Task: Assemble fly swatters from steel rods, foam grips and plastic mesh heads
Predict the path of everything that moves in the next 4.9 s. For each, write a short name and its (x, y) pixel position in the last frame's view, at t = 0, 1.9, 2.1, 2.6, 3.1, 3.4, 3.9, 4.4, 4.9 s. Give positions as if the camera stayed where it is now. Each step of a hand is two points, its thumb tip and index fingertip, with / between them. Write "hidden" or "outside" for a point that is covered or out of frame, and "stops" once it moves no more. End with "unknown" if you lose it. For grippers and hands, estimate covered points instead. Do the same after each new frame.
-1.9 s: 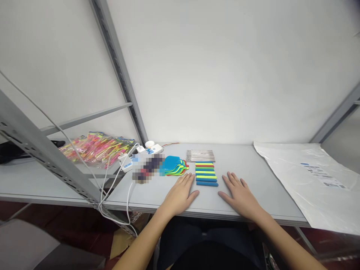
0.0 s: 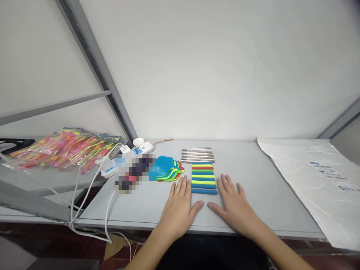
blue foam grip: (205, 191) (218, 194) (232, 187) (244, 174) (244, 176) (242, 175) (238, 177) hidden hidden
telescopic steel rod: hidden (240, 165) (267, 172) (284, 149) (270, 145) (269, 145) (250, 154) (249, 158) (246, 161)
left hand: (201, 203)/(193, 181) (219, 195)/(211, 189) (246, 190)/(234, 183) (254, 174)/(250, 172) (252, 173)/(254, 173) (250, 172)/(252, 171) (242, 173)/(247, 174) (243, 173)/(250, 167) (243, 181)/(248, 168)
right hand: (210, 202)/(217, 178) (239, 154)/(240, 155) (266, 160)/(269, 160) (282, 140)/(284, 139) (265, 137)/(265, 137) (264, 137)/(263, 137) (243, 147)/(238, 149) (240, 158)/(234, 161) (236, 164)/(234, 168)

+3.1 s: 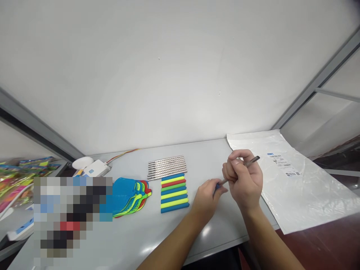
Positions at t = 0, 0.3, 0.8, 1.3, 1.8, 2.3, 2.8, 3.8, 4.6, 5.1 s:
blue foam grip: (217, 187) (215, 188) (211, 191) hidden hidden hidden hidden (177, 207) (159, 234) (182, 218)
telescopic steel rod: (239, 171) (239, 172) (220, 175) (219, 178) (217, 180) (216, 180) (212, 175) (146, 198) (127, 227) (151, 205)
left hand: (223, 188)/(226, 186) (222, 188)/(224, 185) (214, 189)/(219, 190) (216, 191)/(222, 181) (216, 197)/(220, 183) (215, 195)/(220, 186) (219, 191)/(219, 181) (123, 189)/(141, 199) (111, 217)/(132, 220) (122, 218)/(128, 214)
right hand: (234, 160)/(233, 160) (233, 160)/(231, 161) (213, 167)/(208, 169) (210, 178)/(204, 183) (207, 184)/(205, 190) (205, 185)/(205, 192) (202, 181)/(200, 186) (174, 213)/(172, 215) (153, 236)/(157, 253) (175, 224)/(173, 213)

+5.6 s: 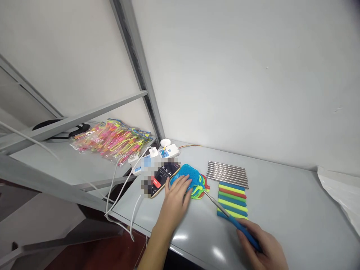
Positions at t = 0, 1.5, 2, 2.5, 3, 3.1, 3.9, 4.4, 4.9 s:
blue foam grip: (245, 233) (244, 214) (232, 234) (233, 233) (233, 232) (233, 232) (231, 223) (235, 223) (235, 230)
telescopic steel rod: (215, 203) (246, 186) (209, 212) (210, 210) (211, 211) (212, 210) (220, 208) (218, 206) (214, 211)
blue mesh swatter head: (187, 176) (212, 196) (181, 180) (180, 179) (181, 179) (183, 179) (192, 174) (187, 175) (177, 174)
left hand: (190, 191)/(194, 181) (215, 201)/(213, 196) (184, 184)/(187, 182) (186, 183)/(192, 187) (189, 185)/(196, 188) (193, 186)/(200, 191) (207, 185)/(214, 193) (204, 185)/(214, 192) (197, 194)/(209, 203)
right hand: (240, 234)/(237, 223) (232, 210)/(237, 225) (226, 235)/(220, 225) (228, 233)/(221, 223) (227, 232)/(221, 223) (228, 233)/(221, 223) (233, 220)/(222, 226) (234, 226)/(224, 223) (235, 235)/(224, 229)

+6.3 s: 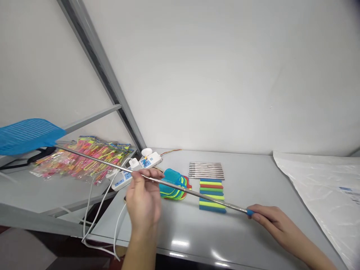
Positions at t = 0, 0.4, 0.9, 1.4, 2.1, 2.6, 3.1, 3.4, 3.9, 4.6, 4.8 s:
blue foam grip: (255, 215) (261, 218) (260, 215) (245, 206) (237, 205) (238, 206) (227, 207) (228, 209) (231, 204) hidden hidden
telescopic steel rod: (152, 179) (165, 172) (165, 162) (148, 152) (161, 156) (199, 183) (208, 197) (207, 199) (221, 196) (261, 183) (260, 183)
blue mesh swatter head: (27, 137) (51, 116) (18, 86) (36, 82) (74, 84) (137, 148) (172, 177) (169, 178) (194, 173) (252, 164) (251, 165)
left hand: (143, 170)/(155, 175) (171, 169)/(181, 170) (169, 162)/(181, 167) (208, 176)/(217, 185) (212, 185)/(215, 179) (203, 179)/(211, 180) (178, 175)/(183, 168) (171, 179)/(177, 170) (198, 185)/(202, 182) (210, 203)/(214, 198) (205, 204)/(209, 198)
right hand: (251, 213)/(246, 218) (252, 216)/(246, 213) (256, 213)/(252, 220) (243, 206)/(237, 209) (238, 207)/(230, 205) (241, 209)/(233, 209) (227, 208)/(221, 208) (225, 209)/(219, 209) (231, 207)/(225, 208) (264, 189)/(265, 195) (261, 187)/(265, 189)

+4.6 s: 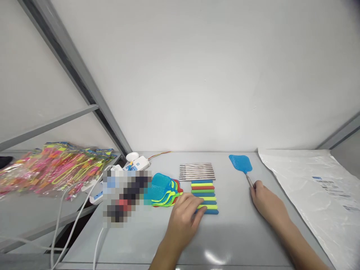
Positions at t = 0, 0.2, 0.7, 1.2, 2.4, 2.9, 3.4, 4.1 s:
blue foam grip: (208, 211) (208, 211) (208, 211) (205, 215) (210, 216) (213, 213) (205, 214) (192, 216)
telescopic steel rod: hidden hidden hidden hidden (236, 193) (228, 194) (218, 197) (201, 198)
left hand: (203, 209)/(206, 202) (197, 210)/(202, 203) (201, 217)/(199, 216) (201, 219)/(196, 216) (220, 217)/(209, 217) (223, 212)/(215, 213) (206, 218)/(209, 221) (196, 217)/(201, 209)
right hand: (252, 187)/(254, 192) (250, 185)/(253, 187) (189, 162)/(191, 163) (184, 166)/(183, 161) (246, 169)/(243, 187) (229, 178)/(228, 196) (210, 196)/(213, 217) (202, 178)/(205, 208)

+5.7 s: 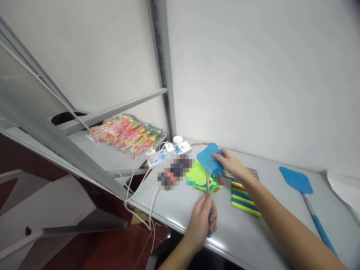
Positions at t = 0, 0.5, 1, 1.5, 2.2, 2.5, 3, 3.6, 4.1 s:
blue foam grip: (209, 229) hidden hidden hidden hidden hidden (226, 260) (229, 257) (215, 252)
telescopic steel rod: (208, 184) (249, 192) (251, 194) (251, 195) (247, 193) (244, 192) (240, 204) (256, 198) (283, 196)
blue mesh swatter head: (210, 158) (275, 162) (287, 166) (280, 166) (272, 167) (271, 168) (256, 180) (279, 166) outside
left hand: (211, 196)/(213, 210) (246, 202)/(243, 216) (248, 205)/(245, 220) (246, 205)/(246, 221) (244, 200)/(244, 218) (245, 202)/(239, 215) (246, 200)/(249, 216) (253, 205)/(251, 223) (257, 215)/(250, 233)
right hand: (213, 153)/(213, 156) (284, 165)/(275, 163) (295, 171)/(284, 167) (290, 171)/(280, 167) (277, 171)/(270, 164) (274, 171)/(267, 167) (260, 183)/(251, 182) (267, 178)/(256, 183) (303, 164)/(295, 180)

